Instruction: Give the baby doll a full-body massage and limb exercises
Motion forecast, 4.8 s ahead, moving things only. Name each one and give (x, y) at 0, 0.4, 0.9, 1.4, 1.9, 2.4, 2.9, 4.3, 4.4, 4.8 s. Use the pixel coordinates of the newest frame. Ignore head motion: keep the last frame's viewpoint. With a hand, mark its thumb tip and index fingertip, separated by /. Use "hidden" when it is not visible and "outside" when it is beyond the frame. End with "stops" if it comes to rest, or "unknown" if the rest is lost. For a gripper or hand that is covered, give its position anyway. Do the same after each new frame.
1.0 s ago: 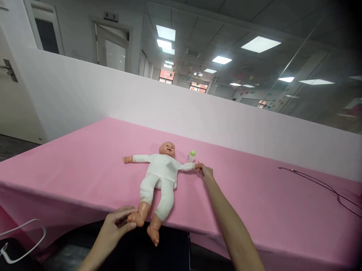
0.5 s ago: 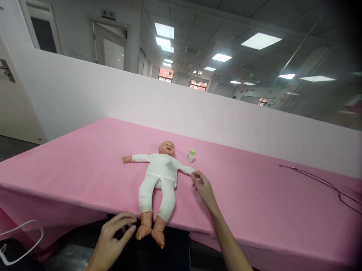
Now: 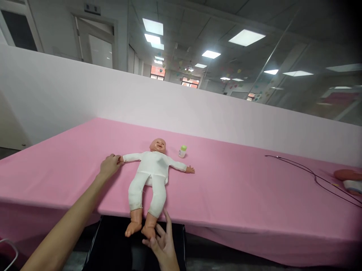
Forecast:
left hand: (125, 162)/(122, 161) (129, 152)/(125, 153) (155, 153)/(153, 154) (126, 147)/(127, 150) (152, 158)/(153, 155) (133, 145)/(133, 148) (152, 156)/(152, 153) (136, 145)/(135, 148) (143, 148)/(142, 148) (149, 152)/(148, 150)
right hand: (155, 233)/(165, 207) (177, 221)/(180, 205) (161, 173)/(161, 168) (175, 228)/(174, 212) (158, 173)/(159, 166) (173, 220)/(172, 205) (154, 180)/(156, 171) (169, 216)/(169, 203) (167, 197)/(167, 186) (161, 185)/(162, 177)

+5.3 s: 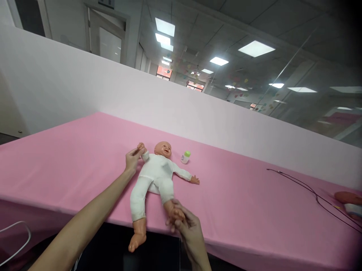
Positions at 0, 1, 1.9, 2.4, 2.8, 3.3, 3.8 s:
left hand: (145, 150)/(143, 150) (153, 157)/(152, 155) (126, 151)/(127, 150) (126, 153)/(124, 149) (141, 181)/(140, 175) (145, 203)/(149, 188) (137, 183)/(137, 178)
right hand: (174, 218)/(172, 205) (165, 200)/(165, 188) outside/(172, 257) (193, 263)/(182, 255) (162, 199)/(165, 185) (162, 199)/(161, 192) (177, 189)/(176, 183)

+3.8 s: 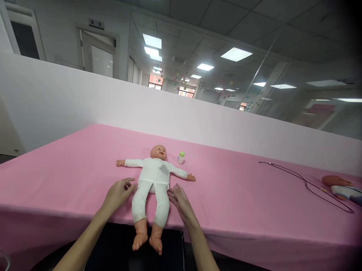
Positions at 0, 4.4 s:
left hand: (137, 184)/(136, 181) (149, 165)/(149, 166)
right hand: (173, 186)/(173, 181) (172, 167)/(170, 170)

